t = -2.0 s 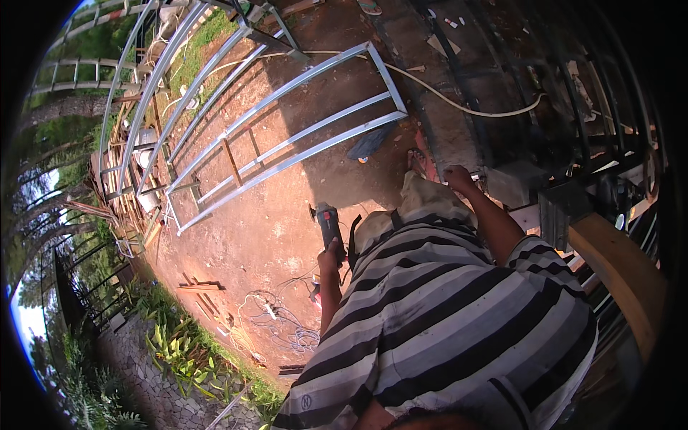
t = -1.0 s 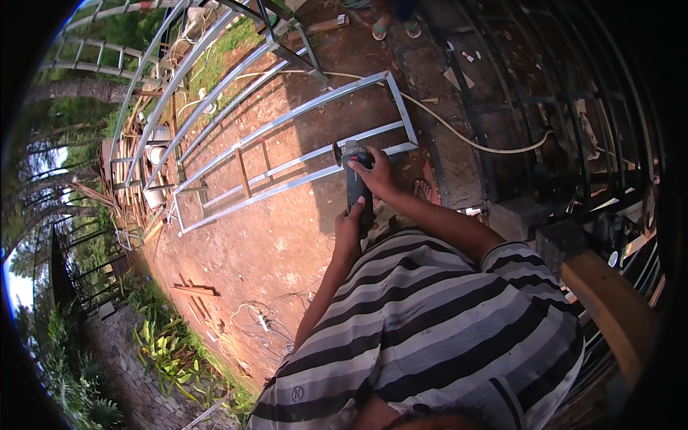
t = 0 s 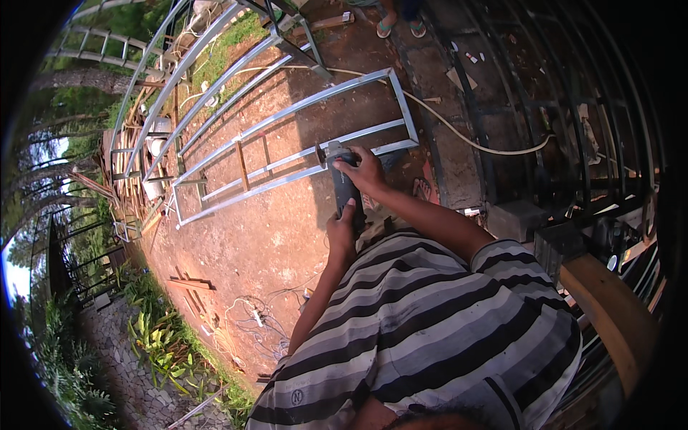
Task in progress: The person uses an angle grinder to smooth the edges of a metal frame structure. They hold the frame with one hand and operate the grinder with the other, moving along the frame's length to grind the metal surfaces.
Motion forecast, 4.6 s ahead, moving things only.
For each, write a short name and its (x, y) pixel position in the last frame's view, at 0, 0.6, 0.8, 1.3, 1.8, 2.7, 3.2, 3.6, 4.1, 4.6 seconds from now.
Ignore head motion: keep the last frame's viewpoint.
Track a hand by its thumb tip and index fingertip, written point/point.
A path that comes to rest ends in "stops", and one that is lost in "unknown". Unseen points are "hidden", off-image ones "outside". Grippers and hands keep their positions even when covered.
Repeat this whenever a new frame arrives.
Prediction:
blue-grey angle grinder: (343, 178) (351, 164) (374, 167) (414, 164) (410, 156) (398, 162) (400, 164) (408, 163) (428, 161) (431, 159)
left hand: (353, 200)/(358, 209) (359, 189)/(363, 198) (380, 191)/(381, 201) (417, 184)/(415, 196) (391, 251)/(381, 237) (389, 266)/(381, 261) (388, 265)/(380, 261) (386, 262)/(379, 259) (380, 257)/(373, 254) (378, 256)/(372, 254)
right hand: (335, 164)/(349, 149) (343, 169)/(364, 161) (372, 156)/(394, 140) (419, 144)/(435, 143) (405, 181)/(418, 168) (390, 180)/(403, 172) (392, 182)/(408, 171) (397, 180)/(411, 174) (416, 176)/(431, 170) (420, 173)/(435, 167)

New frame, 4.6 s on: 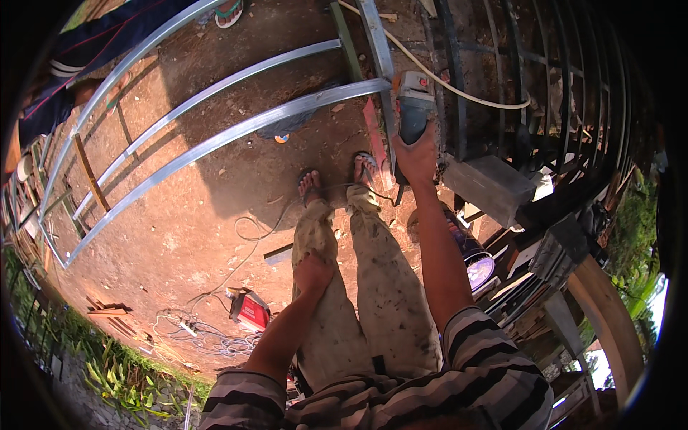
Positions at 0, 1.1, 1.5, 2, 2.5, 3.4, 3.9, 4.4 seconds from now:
blue-grey angle grinder: (414, 112) (406, 114) (414, 107) (412, 101) (416, 85) (428, 112) (409, 117) (402, 122)
left hand: (328, 260)/(314, 256) (263, 124)/(247, 134) (240, 116)/(248, 128) (269, 121)/(246, 129) (231, 122)/(251, 122) (259, 107)/(258, 122) (258, 122)/(245, 134) (257, 133)/(251, 137)
right hand: (395, 136)/(420, 126) (391, 142)/(416, 127) (404, 138)/(426, 117) (416, 133)/(429, 102) (432, 115)/(433, 79) (416, 142)/(438, 123) (391, 145)/(414, 130) (382, 147)/(406, 136)

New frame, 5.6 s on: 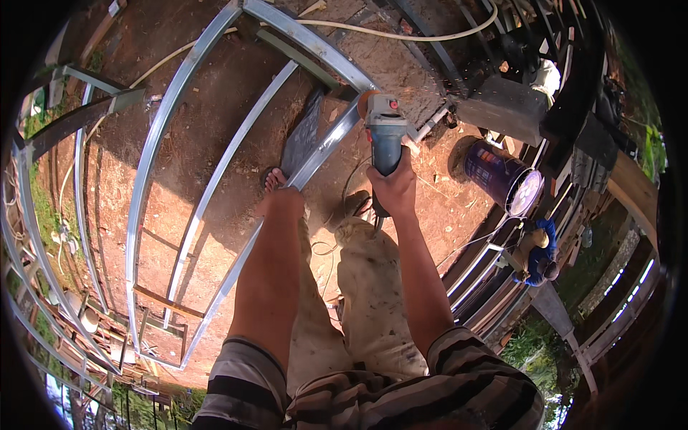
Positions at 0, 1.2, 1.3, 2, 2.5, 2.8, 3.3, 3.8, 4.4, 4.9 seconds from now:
blue-grey angle grinder: (386, 137) (385, 136) (385, 136) (393, 140) (395, 137) (398, 135) (366, 135) (381, 139) (394, 138) (393, 137)
left hand: (288, 201)/(281, 199) (281, 217)/(274, 215) (281, 217)/(274, 216) (274, 219)/(269, 216) (277, 216)/(272, 212) (279, 214)/(274, 210) (276, 213)/(272, 215) (279, 215)/(276, 215) (288, 214)/(282, 214) (292, 211)/(286, 209)

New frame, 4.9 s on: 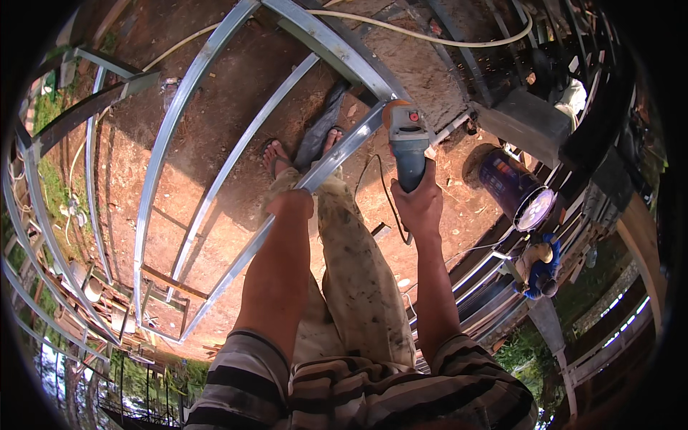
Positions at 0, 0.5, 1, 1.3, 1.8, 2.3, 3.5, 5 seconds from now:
blue-grey angle grinder: (409, 148) (410, 144) (409, 145) (416, 132) (383, 80) (385, 86) (385, 87) (387, 81)
left hand: (302, 207)/(296, 204) (303, 205)/(293, 199) (304, 205)/(295, 199) (304, 207)/(296, 202) (308, 208)/(300, 200) (310, 203)/(304, 205) (311, 200)/(303, 200) (319, 191)/(306, 192)
right hand: (396, 180)/(419, 160) (400, 178)/(422, 157) (402, 179)/(425, 156) (403, 166)/(428, 143) (375, 119)/(398, 95) (383, 124)/(403, 97) (386, 124)/(405, 95) (378, 121)/(404, 97)

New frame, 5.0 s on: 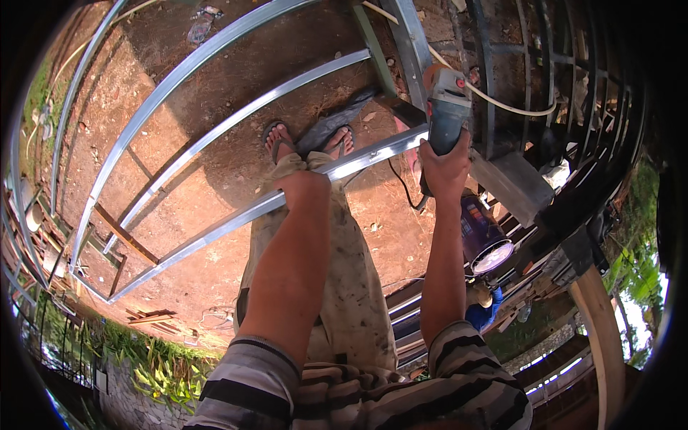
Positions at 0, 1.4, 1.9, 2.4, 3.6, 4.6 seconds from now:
left hand: (316, 183)/(301, 180) (297, 170)/(294, 186) (287, 175)/(297, 183) (273, 184)/(295, 181) (277, 181)/(297, 184) (278, 181)/(300, 184)
right hand: (425, 141)/(453, 131) (438, 142)/(467, 124) (435, 142)/(466, 123) (435, 142)/(467, 123) (435, 142)/(468, 123) (433, 149)/(461, 128)

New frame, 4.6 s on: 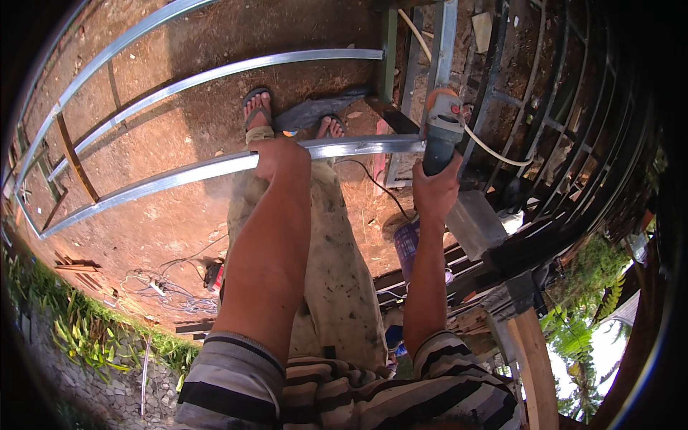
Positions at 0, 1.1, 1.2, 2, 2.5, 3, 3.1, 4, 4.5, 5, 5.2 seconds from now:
blue-grey angle grinder: (443, 133) (443, 135) (444, 132) (456, 96) (453, 97) (455, 94) (453, 95) (462, 94) stops
right hand: (420, 160)/(452, 149) (414, 158)/(445, 153) (415, 157)/(446, 152) (428, 121)/(463, 114) (425, 124)/(456, 118) (426, 121)/(465, 115) (424, 122)/(463, 115) (436, 121)/(467, 118) (437, 120)/(476, 111) stops

